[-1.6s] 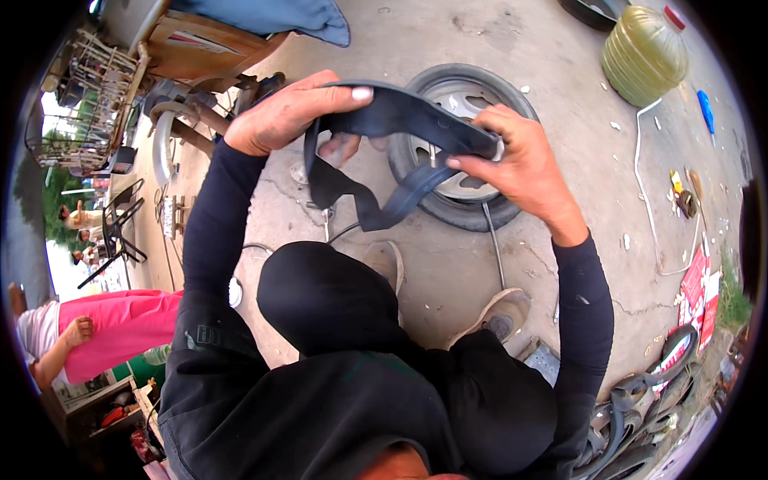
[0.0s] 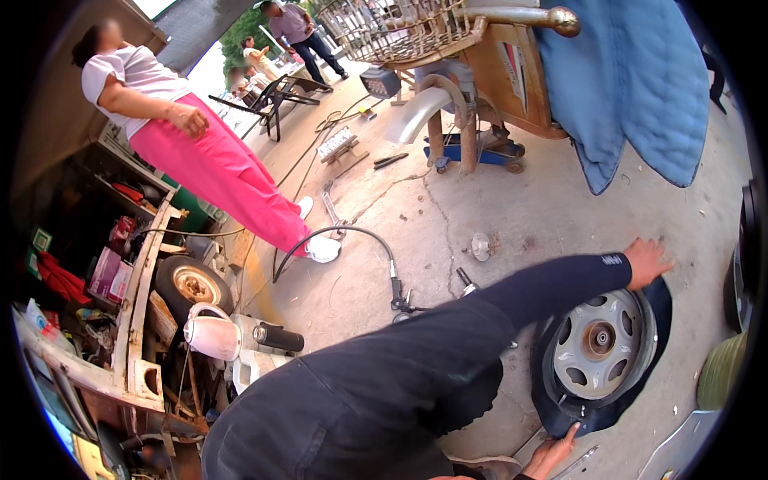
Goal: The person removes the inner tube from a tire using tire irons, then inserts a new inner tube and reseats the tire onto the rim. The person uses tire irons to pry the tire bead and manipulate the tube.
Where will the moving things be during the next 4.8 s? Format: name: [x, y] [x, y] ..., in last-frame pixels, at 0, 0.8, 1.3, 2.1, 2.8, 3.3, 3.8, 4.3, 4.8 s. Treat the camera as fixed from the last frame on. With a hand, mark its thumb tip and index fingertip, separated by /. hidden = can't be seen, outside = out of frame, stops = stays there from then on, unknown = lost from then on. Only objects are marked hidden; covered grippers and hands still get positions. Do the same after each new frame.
black rubber inner tube: [624, 390] [574, 406] [573, 402] [540, 369] [542, 375] [543, 365] [541, 359] [542, 355] [534, 369]
left hand: [640, 280]/[657, 264] [575, 289]/[589, 277] [565, 347]/[579, 335] [519, 353]/[546, 354] [543, 356]/[550, 349] [551, 357]/[553, 340] [551, 350]/[554, 338] [553, 349]/[557, 337] [545, 353]/[551, 346]
right hand: [575, 421]/[568, 419] [552, 405]/[545, 412] [560, 391]/[548, 400] [554, 374]/[554, 372] [559, 383]/[559, 381] [556, 377]/[549, 378] [555, 370]/[549, 368] [557, 368]/[554, 367] [546, 381]/[542, 380]

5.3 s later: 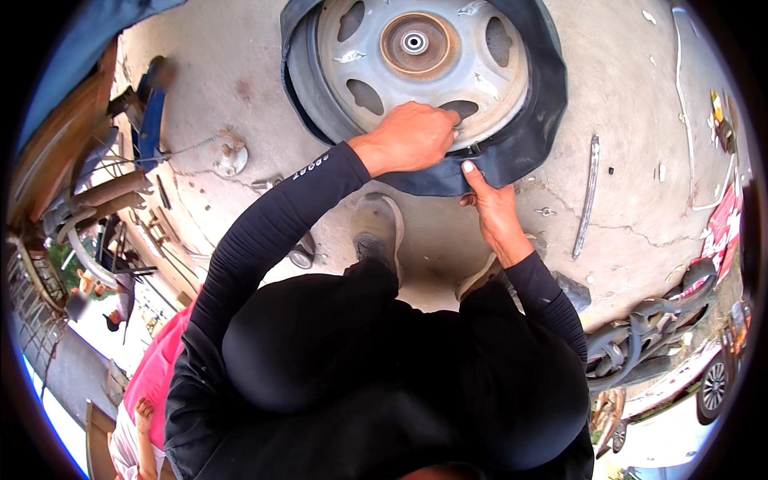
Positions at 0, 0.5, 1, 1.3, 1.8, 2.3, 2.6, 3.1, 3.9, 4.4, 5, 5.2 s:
black rubber inner tube: [510, 154] [532, 153] [522, 129] [597, 69] [655, 155] [593, 140] [585, 148] [579, 150] [591, 158] stops
silver wheel with tire: [416, 50] [418, 49] [411, 62] [411, 62] [411, 62] [411, 62] [418, 52] [418, 52] [395, 68] stops
dark steel tire iron: [495, 190] [495, 190] [495, 190] [495, 190] [495, 190] [495, 190] [495, 190] [495, 190] [495, 190] [501, 164] [567, 95] [565, 119]
left hand: [451, 133]/[446, 127] [466, 124]/[451, 127] [304, 34]/[283, 32] outside outside [410, 33]/[411, 9] outside outside [469, 54]/[455, 14] [451, 171]/[464, 122] [401, 156]/[416, 126] [330, 129]/[344, 97]

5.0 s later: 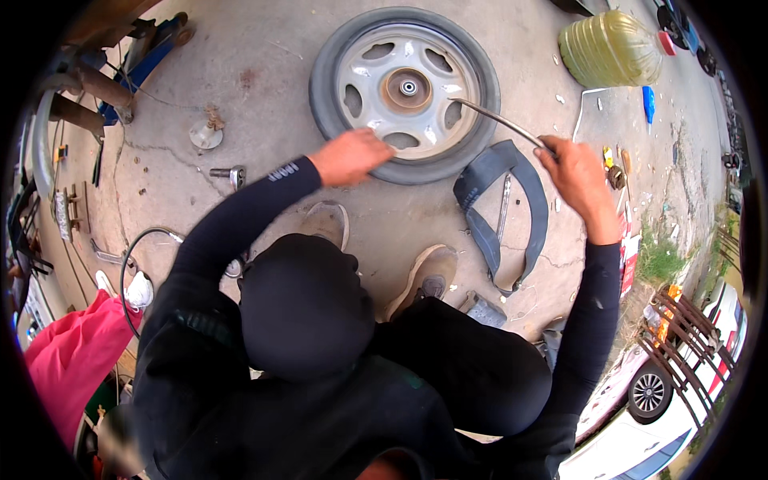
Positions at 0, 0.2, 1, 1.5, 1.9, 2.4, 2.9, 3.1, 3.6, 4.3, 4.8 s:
dark steel tire iron: [506, 122] [498, 145] [448, 154] [436, 184] [444, 198] [436, 198] [432, 201] [428, 184] [427, 194] [396, 218] [384, 207]
left hand: [362, 175]/[385, 151] [312, 139]/[338, 114] [377, 188]/[394, 165] [382, 198]/[397, 176] [384, 201]/[399, 178] [396, 189]/[402, 167] [396, 176]/[401, 156] [394, 174]/[402, 155] [408, 143]/[428, 122] [407, 117]/[432, 94] [402, 115]/[426, 88]
right hand: [538, 153]/[544, 153] [523, 175]/[527, 170] [485, 143]/[488, 146] [456, 209]/[454, 187] [467, 230]/[464, 202] [454, 236]/[456, 205] [451, 239]/[452, 212] [442, 217]/[440, 207] [438, 225]/[443, 223] [407, 253]/[416, 240] [393, 249]/[410, 228]

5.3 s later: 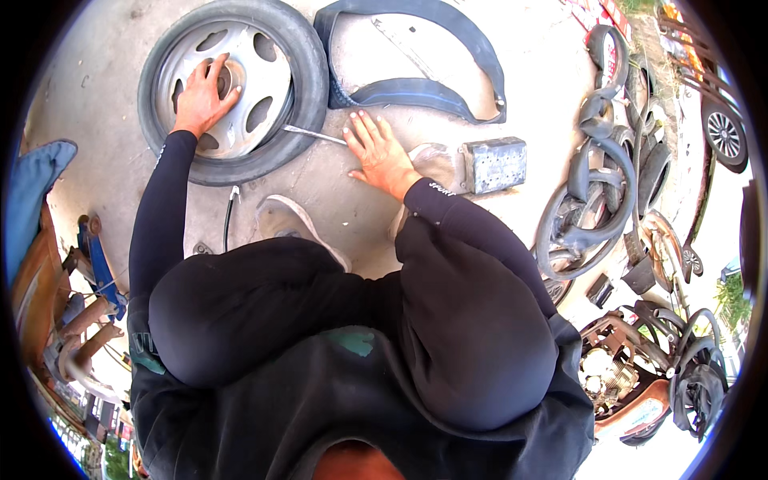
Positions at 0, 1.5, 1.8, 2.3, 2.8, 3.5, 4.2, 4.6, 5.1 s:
black rubber inner tube: [410, 66] [371, 9] [273, 71] [280, 85] [312, 91] [313, 96] [308, 95] [307, 88] [302, 92]
dark steel tire iron: [322, 136] [304, 155] [304, 155] [304, 155] [304, 155] hidden hidden hidden [304, 138]
left hand: [235, 88]/[226, 53] [199, 60]/[219, 31] [199, 72]/[208, 50] [217, 53]/[184, 50] [168, 94]/[158, 94] [277, 177]/[259, 162] [247, 137]/[240, 131] [267, 126]/[266, 118] [285, 151]/[265, 118]

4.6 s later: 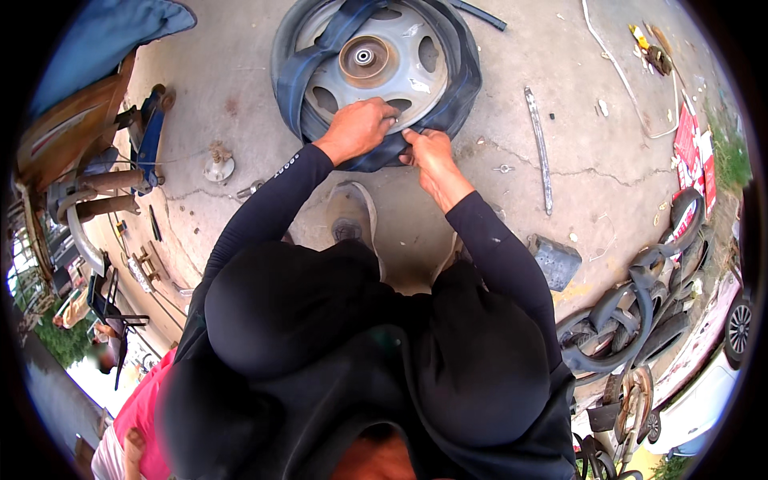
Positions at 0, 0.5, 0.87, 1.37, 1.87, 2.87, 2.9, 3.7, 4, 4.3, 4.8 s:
black rubber inner tube: [442, 108] [437, 109] [435, 113] [443, 111] [405, 21] [369, 24] [365, 26] [439, 65] [441, 56] [438, 55] [439, 62]
dark steel tire iron: hidden [428, 158] [438, 160] [520, 200] [507, 157] [536, 193] stops
left hand: [393, 121]/[394, 111] [395, 152]/[394, 111] [390, 139]/[396, 107] [398, 139]/[396, 115] [419, 158]/[400, 112] [380, 154]/[371, 121] [378, 154]/[370, 121] [418, 130]/[400, 101] [418, 127]/[399, 96] [417, 125]/[398, 96] [416, 121]/[403, 89]
right hand: [404, 128]/[400, 133] [427, 171]/[439, 165] [457, 180]/[455, 172] [498, 182]/[496, 173] [506, 159]/[522, 150] [433, 124]/[446, 116] [433, 122]/[446, 115] [438, 137]/[459, 120] [452, 150]/[464, 128] [452, 148]/[460, 125] [415, 169]/[432, 142]

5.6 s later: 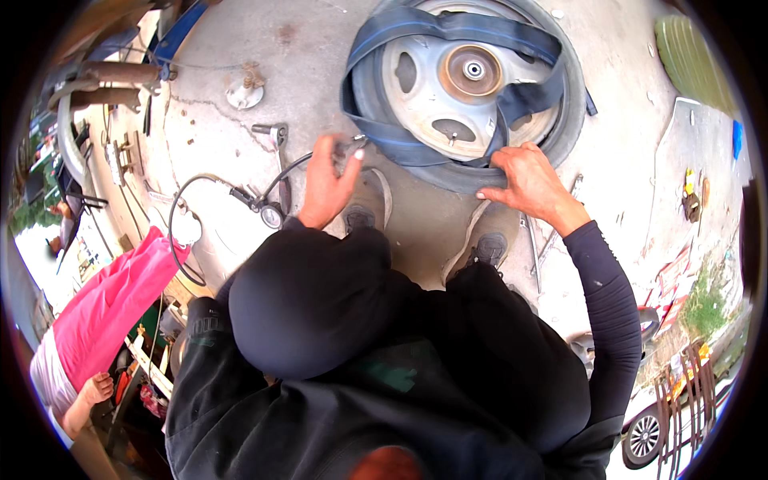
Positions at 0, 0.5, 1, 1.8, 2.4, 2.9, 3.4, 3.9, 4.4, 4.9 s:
black rubber inner tube: [522, 94] [522, 100] [505, 103] [516, 70] [511, 66] [506, 64] [519, 39] [510, 39] [532, 62] [533, 81]
silver wheel with tire: [470, 78] [468, 77] [466, 76] [459, 71] [456, 74] [451, 73] [457, 66] [446, 74] [451, 73] [454, 72]
left hand: [369, 151]/[362, 134] [372, 113]/[363, 110] [423, 163]/[427, 134] [407, 167]/[424, 143] [390, 171]/[408, 145] [419, 182]/[434, 157] [415, 164]/[428, 133] [395, 177]/[400, 149] [400, 158]/[412, 125] [404, 165]/[420, 143]
right hand: [485, 196]/[502, 173] [470, 193]/[488, 171] [456, 172]/[461, 151] [441, 148]/[451, 145] [445, 159]/[446, 128] [453, 145]/[454, 139] [455, 134]/[454, 129] [443, 183]/[438, 159] [462, 130]/[459, 124] [454, 126]/[434, 114]

